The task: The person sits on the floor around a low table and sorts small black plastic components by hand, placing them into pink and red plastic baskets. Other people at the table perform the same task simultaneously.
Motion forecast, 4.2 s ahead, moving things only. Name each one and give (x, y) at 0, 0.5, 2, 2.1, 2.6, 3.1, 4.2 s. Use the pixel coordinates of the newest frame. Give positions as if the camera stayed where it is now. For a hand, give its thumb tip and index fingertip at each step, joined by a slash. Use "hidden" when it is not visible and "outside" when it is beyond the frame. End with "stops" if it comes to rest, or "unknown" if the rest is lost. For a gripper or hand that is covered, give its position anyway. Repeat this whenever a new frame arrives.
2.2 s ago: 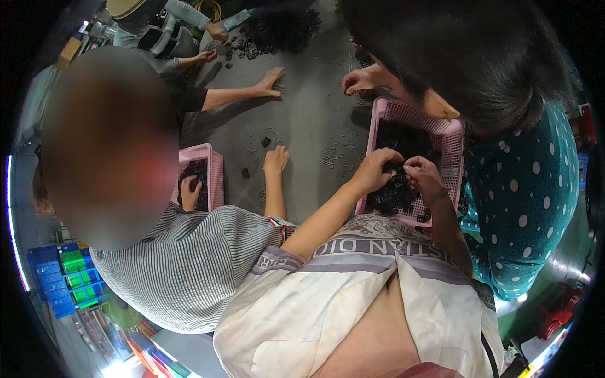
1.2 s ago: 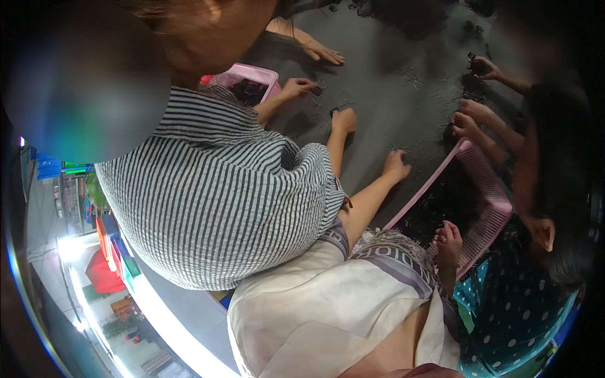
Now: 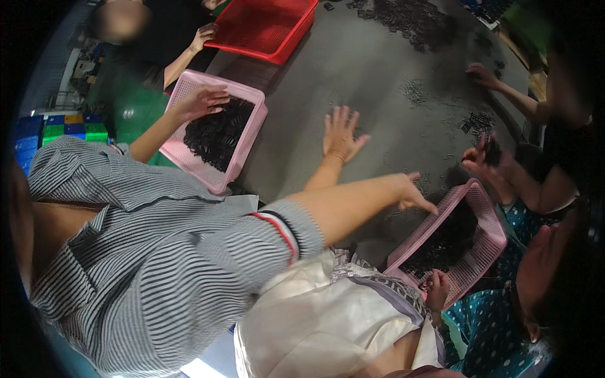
left hand: (361, 135)/(349, 113) (429, 207)/(429, 207) (348, 234)/(345, 213) (347, 236)/(343, 215) (341, 233)/(340, 213) (358, 230)/(352, 207) (453, 126)/(452, 107)
right hand: (435, 272)/(433, 271) (438, 290)/(436, 288) (452, 269)/(459, 266) (449, 267)/(456, 263) (393, 300)/(394, 294) (396, 276)/(398, 268) (398, 181)/(440, 171)

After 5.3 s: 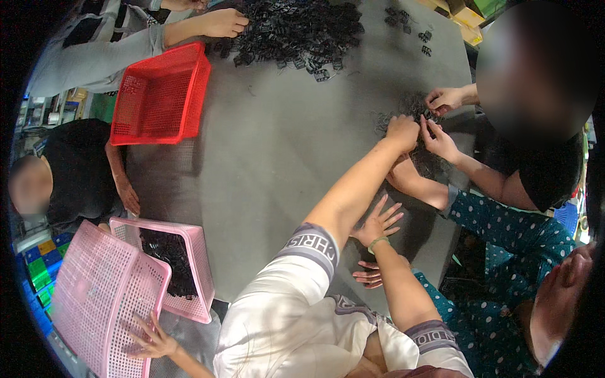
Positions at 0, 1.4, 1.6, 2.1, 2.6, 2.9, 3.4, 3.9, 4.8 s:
pink plastic basket: (109, 301) (109, 301) (109, 301) (109, 301) (109, 301) (109, 301) (109, 301) (240, 335) (312, 377)
small black plastic component: hidden hidden hidden (346, 218) (346, 218) (349, 216) (337, 247) (244, 253) (244, 253)
left hand: (415, 141)/(414, 131) (410, 165)/(407, 156) (397, 162)/(397, 152) (409, 165)/(412, 151) (388, 201)/(388, 188) (354, 221)/(352, 210) (340, 259)/(335, 248) (222, 305)/(192, 308) (253, 300)/(254, 289)

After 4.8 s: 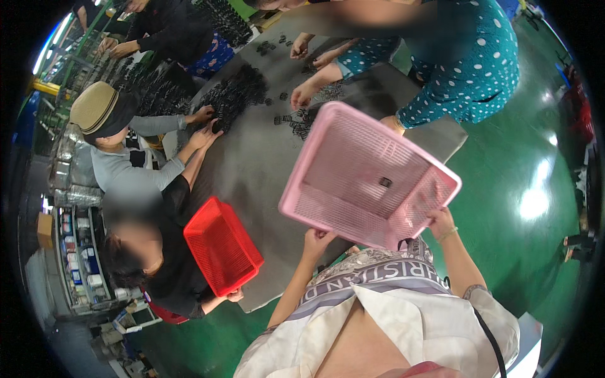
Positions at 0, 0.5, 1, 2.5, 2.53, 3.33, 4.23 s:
pink plastic basket: (369, 177) (470, 215) (460, 179) (423, 162) (423, 162) (417, 158) (417, 158)
small black plastic component: hidden hidden hidden hidden hidden (335, 194) (322, 193)
left hand: (335, 231)/(331, 226) (326, 233)/(323, 219) (323, 205)/(320, 202) (324, 192)/(320, 183) (324, 192)/(320, 182) (337, 199)/(333, 186) (319, 192)/(316, 185)
right hand: (429, 214)/(429, 201) (493, 260)/(499, 250) (472, 233)/(468, 230) (427, 199)/(414, 207) (427, 198)/(414, 206) (364, 201)/(362, 190) (348, 189)/(352, 179)

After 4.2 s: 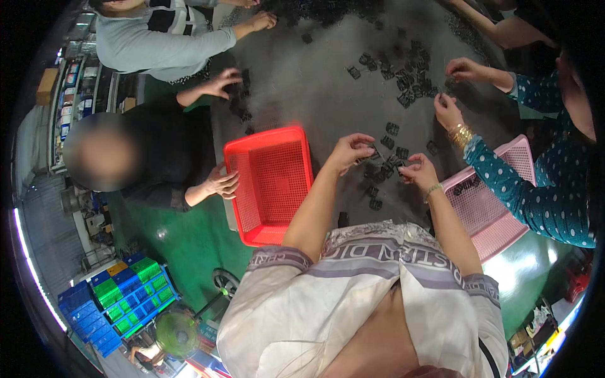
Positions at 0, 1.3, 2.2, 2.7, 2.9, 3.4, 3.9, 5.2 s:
small black plastic component: (372, 153) (407, 182) (403, 200) (427, 192) hidden hidden hidden hidden
small black plastic component: hidden hidden hidden hidden hidden (367, 188) (395, 175) (394, 170)
left hand: (372, 152)/(371, 141) (366, 161)/(365, 152) (386, 186)/(387, 174) (377, 180)/(374, 169) (377, 176)/(373, 167) (367, 192)/(366, 183) (390, 178)/(387, 172) (397, 175)/(394, 170)
right hand: (400, 168)/(408, 160) (401, 166)/(404, 172) (399, 183)/(395, 187) (424, 171)/(426, 174) (467, 176)/(467, 177) (462, 181)/(469, 175) (400, 184)/(404, 171) (406, 182)/(401, 165)

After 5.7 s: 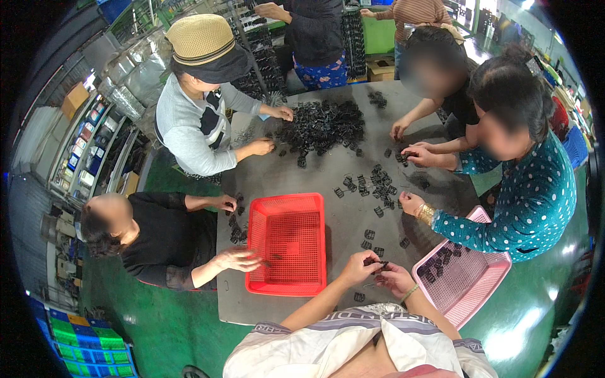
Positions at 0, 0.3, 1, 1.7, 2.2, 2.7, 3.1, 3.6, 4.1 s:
small black plastic component: (376, 264) (373, 262) (391, 275) hidden hidden hidden hidden hidden hidden
small black plastic component: (369, 234) (369, 234) (369, 234) (369, 234) (368, 233) (368, 233) (377, 255) (382, 263) (386, 266)
left hand: (379, 265)/(377, 264) (377, 264)/(375, 260) (389, 277)/(390, 271) (367, 286)/(361, 280) (371, 239)/(367, 232) (370, 238)/(367, 235) (374, 262)/(372, 255) (361, 246)/(357, 238) (379, 253)/(375, 250)
right hand: (383, 272)/(377, 266) (381, 272)/(376, 272) (396, 264)/(387, 269) (434, 256)/(435, 253) (440, 257)/(435, 260) (403, 249)/(402, 247) (382, 258)/(381, 258) (379, 272)/(386, 260) (383, 271)/(387, 267)

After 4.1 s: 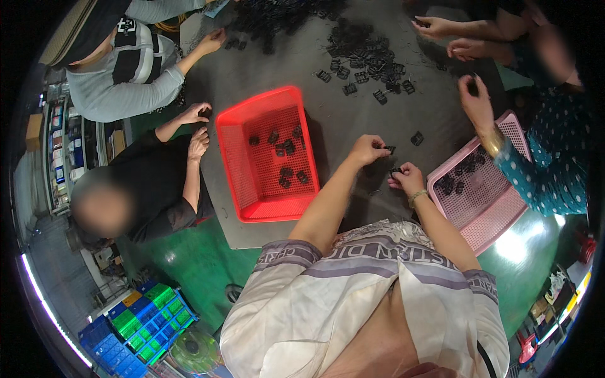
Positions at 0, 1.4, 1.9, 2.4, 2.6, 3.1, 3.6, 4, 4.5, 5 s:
small black plastic component: (388, 149) (406, 159) (385, 169) (380, 177) (377, 177) (386, 167) hidden hidden hidden hidden
left hand: (387, 153)/(382, 148) (402, 162)/(403, 153) (392, 171)/(400, 166) (382, 181)/(393, 178) (381, 182)/(391, 180) (393, 172)/(397, 168) (400, 152)/(405, 139) (402, 155)/(405, 152) (365, 155)/(360, 147) (364, 176)/(362, 170)
right hand: (394, 175)/(398, 169) (423, 159)/(407, 154) (401, 170)/(390, 169) (384, 193)/(378, 181) (386, 195)/(374, 169) (404, 164)/(382, 164) (451, 166)/(445, 164) (447, 179)/(448, 172) (394, 179)/(388, 183) (393, 175)/(386, 177)

